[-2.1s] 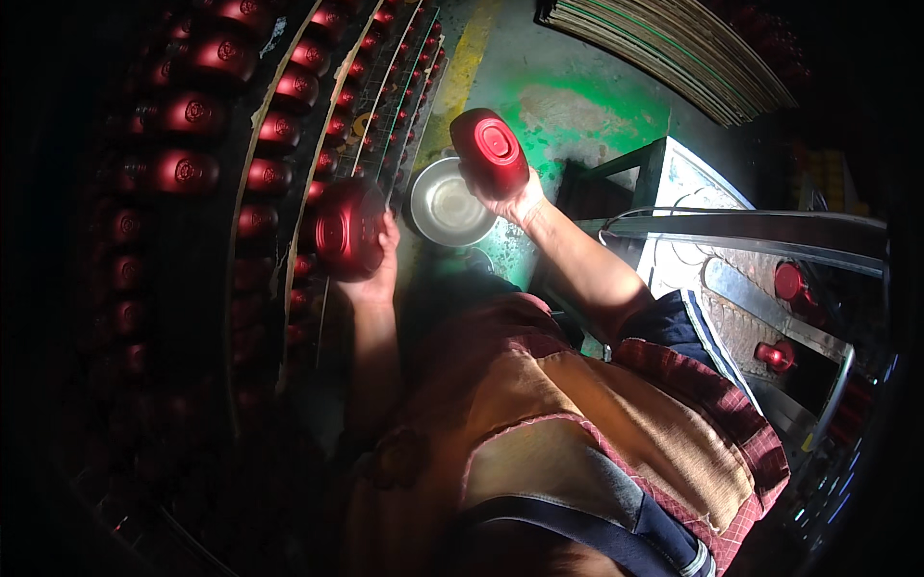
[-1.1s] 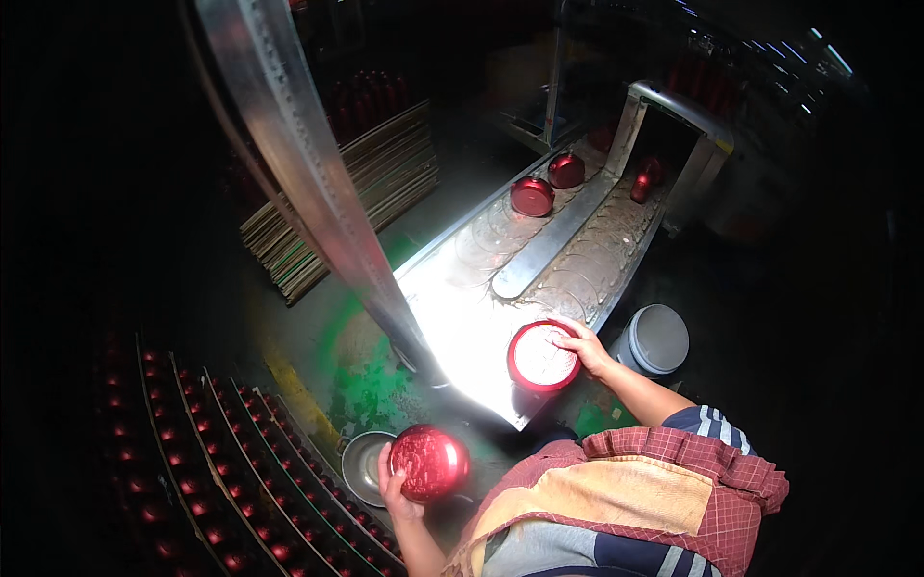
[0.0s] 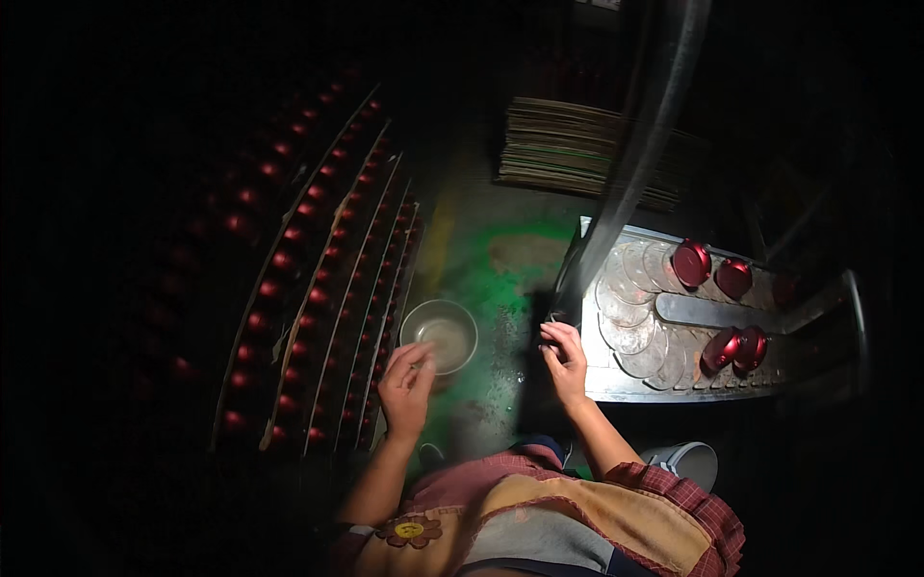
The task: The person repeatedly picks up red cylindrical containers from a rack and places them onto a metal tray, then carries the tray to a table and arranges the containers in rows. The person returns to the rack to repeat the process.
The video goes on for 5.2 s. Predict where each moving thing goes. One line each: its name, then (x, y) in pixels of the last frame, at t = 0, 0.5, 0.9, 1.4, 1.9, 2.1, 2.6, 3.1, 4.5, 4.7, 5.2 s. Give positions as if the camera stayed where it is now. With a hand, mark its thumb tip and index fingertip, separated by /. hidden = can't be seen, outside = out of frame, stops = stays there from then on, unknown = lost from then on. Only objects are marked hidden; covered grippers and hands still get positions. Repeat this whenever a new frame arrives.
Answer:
round red bottle: hidden (186, 356) (192, 373) (358, 335) (379, 317) (390, 328) (687, 397) (733, 373) hidden hidden hidden
round red bottle: hidden (217, 234) (244, 226) (421, 295) (446, 279) (490, 327) (734, 399) (754, 374) hidden hidden hidden
round red bottle: hidden hidden hidden hidden hidden hidden hidden hidden (169, 403) (230, 456) (389, 341)
round red bottle: hidden hidden hidden hidden hidden hidden hidden hidden (191, 329) (298, 326) (440, 298)
left hand: (430, 363)/(431, 344) (192, 346)/(166, 333) (193, 379)/(168, 367) (347, 333)/(367, 317) (365, 314)/(393, 300) (378, 320)/(406, 311) (682, 392)/(689, 366) (724, 391)/(738, 377) (177, 407)/(154, 397) (211, 467)/(194, 447) (374, 341)/(396, 323)
right hand: (544, 350)/(544, 328) (197, 245)/(193, 217) (248, 241)/(230, 217) (437, 279)/(423, 287) (453, 272)/(434, 268) (512, 317)/(492, 313) (731, 403)/(750, 394) (745, 378)/(761, 364) (197, 337)/(171, 324) (308, 325)/(302, 288) (446, 289)/(427, 288)

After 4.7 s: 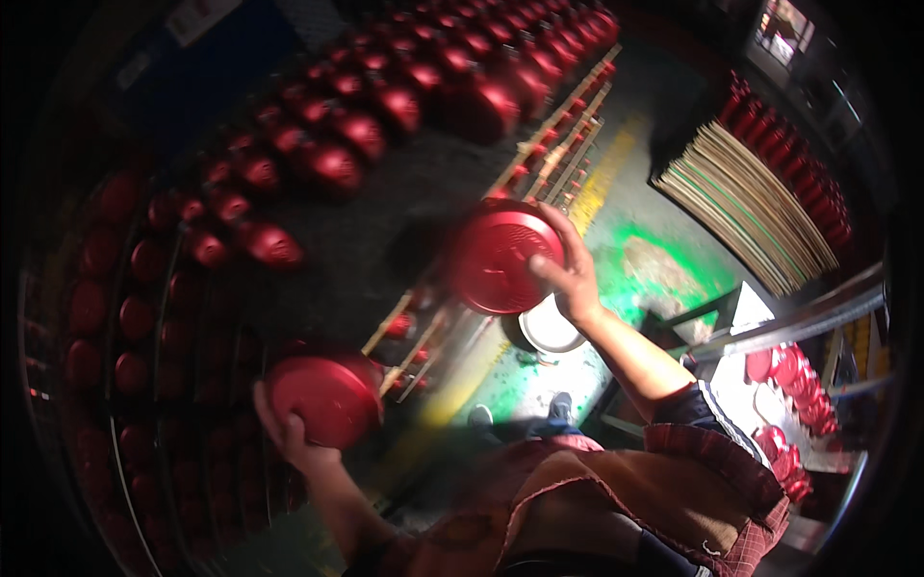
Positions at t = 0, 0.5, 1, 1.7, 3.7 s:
round red bottle: (323, 398) (542, 298) (545, 296) (789, 464) hidden
round red bottle: (505, 257) (611, 274) (638, 309) (801, 472) hidden
left hand: (293, 412)/(265, 372) (526, 292)/(554, 281) (538, 293)/(564, 286) (785, 460)/(804, 445) (311, 358)/(229, 306)
right hand: (524, 261)/(527, 210) (619, 266)/(603, 258) (657, 307)/(645, 295) (793, 471)/(807, 466) (643, 165)/(638, 97)

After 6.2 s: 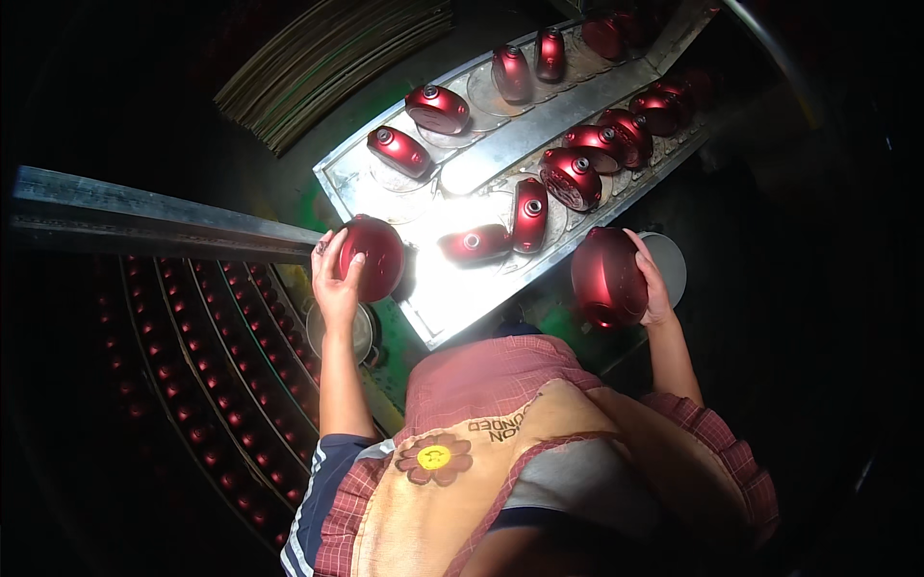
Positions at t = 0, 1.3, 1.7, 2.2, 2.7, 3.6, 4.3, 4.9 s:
round red bottle: (368, 258) (562, 157) (581, 143) (643, 129) (643, 129) hidden hidden hidden
round red bottle: (609, 277) (587, 160) (602, 142) (602, 142) (602, 142) hidden hidden hidden
round red bottle: hidden hidden hidden hidden hidden hidden (67, 367) (132, 404)
round red bottle: hidden hidden hidden hidden hidden hidden (83, 163) (105, 130)
left hand: (359, 257)/(344, 233) (540, 197)/(535, 165) (547, 168)/(547, 156) (596, 141)/(600, 129) (644, 146)/(638, 127) (204, 404)/(207, 386) (75, 360)/(62, 369) (123, 421)/(132, 457)
right hand: (636, 252)/(620, 228) (615, 123)/(618, 103) (577, 137)/(604, 125) (611, 119)/(620, 111) (678, 163)/(691, 153) (276, 182)/(258, 154) (82, 161)/(68, 174) (97, 113)/(91, 118)

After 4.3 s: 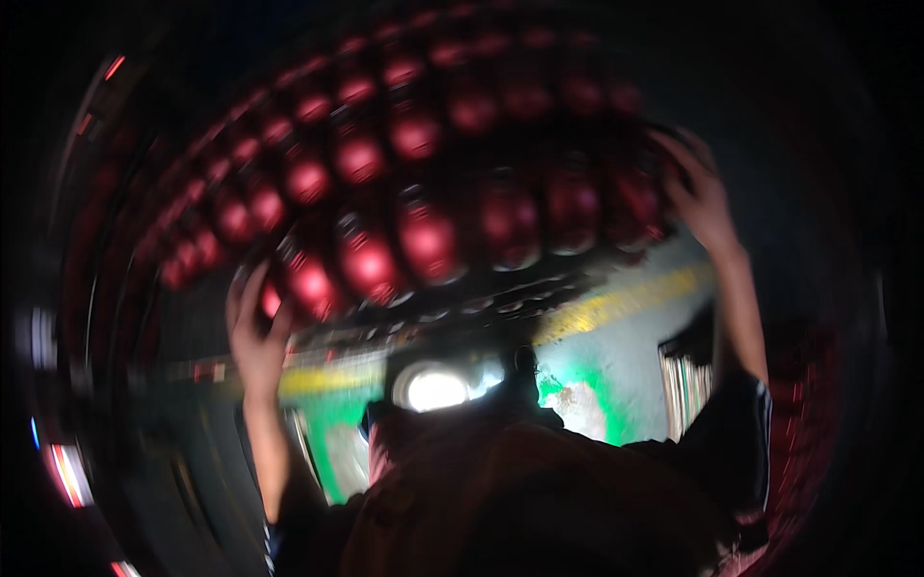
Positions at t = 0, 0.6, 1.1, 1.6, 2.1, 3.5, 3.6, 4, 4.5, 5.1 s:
round red bottle: (270, 293) (280, 367) (356, 461) (345, 478) (543, 573) outside outside outside outside hidden
round red bottle: (660, 185) (704, 212) (424, 406) (372, 420) (507, 509) outside outside outside outside outside
left hand: (285, 309)/(267, 265) (257, 387)/(236, 371) (353, 470)/(361, 442) (345, 476)/(345, 454) outside/(508, 562) outside outside outside outside outside
right hand: (666, 176)/(655, 132) (744, 207)/(746, 169) (441, 376)/(419, 385) (380, 384)/(361, 409) (492, 473)/(486, 504) outside outside outside outside outside

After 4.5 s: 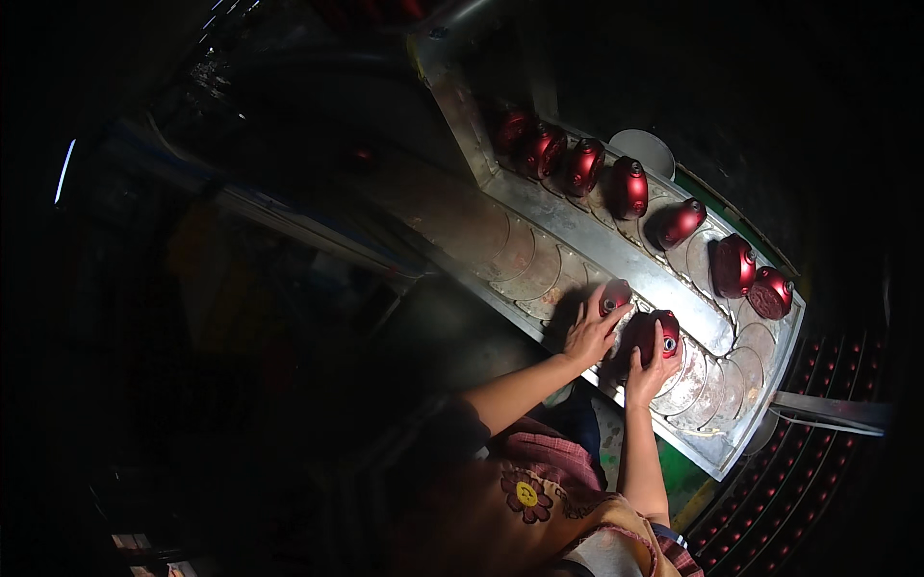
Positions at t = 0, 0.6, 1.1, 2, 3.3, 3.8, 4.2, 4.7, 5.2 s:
round red bottle: (612, 300) (658, 358) hidden hidden hidden hidden hidden hidden hidden
round red bottle: (654, 339) (688, 375) hidden hidden hidden hidden hidden hidden hidden
round red bottle: (824, 475) (824, 475) (824, 475) (777, 508) (739, 381) (598, 385) (579, 255) (595, 287) hidden
round red bottle: (806, 515) (806, 515) (806, 515) outside (796, 467) (751, 465) (742, 360) (759, 403) hidden
left hand: (612, 335)/(629, 304) (659, 400)/(678, 386) unknown
right hand: (638, 355)/(660, 324) (713, 506)/(738, 493) unknown

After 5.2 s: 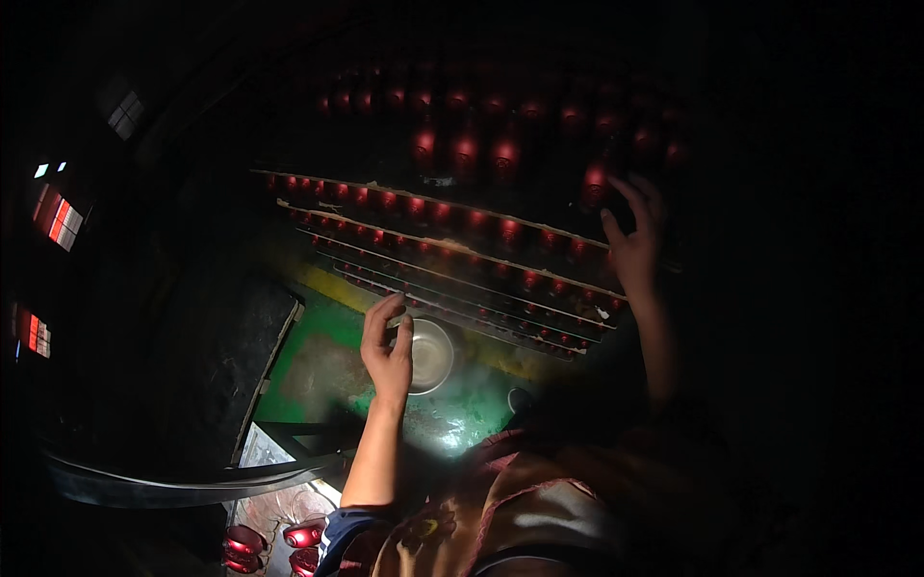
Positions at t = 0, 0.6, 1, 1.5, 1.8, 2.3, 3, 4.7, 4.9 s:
round red bottle: (465, 153) (464, 145) (395, 259) (352, 314) (344, 316) (392, 448) outside hidden hidden
round red bottle: (596, 183) (601, 164) (543, 239) (396, 264) (378, 265) (430, 370) outside hidden hidden
round red bottle: (424, 147) (424, 147) (424, 147) (424, 147) (424, 147) hidden hidden (538, 78) (556, 99)
round red bottle: (505, 159) (505, 159) (505, 159) (505, 159) (505, 159) hidden hidden (758, 198) (771, 218)
left hand: (409, 322)/(402, 302) (478, 162)/(481, 118) (373, 268)/(360, 241) (345, 319)/(371, 303) (359, 348)/(385, 337) (373, 451)/(373, 431) outside unknown
right hand: (600, 220)/(604, 190) (599, 194)/(603, 154) (594, 253)/(584, 227) (418, 267)/(400, 267) (398, 274)/(379, 274) (455, 343)/(424, 359) (320, 561)/(299, 553) unknown

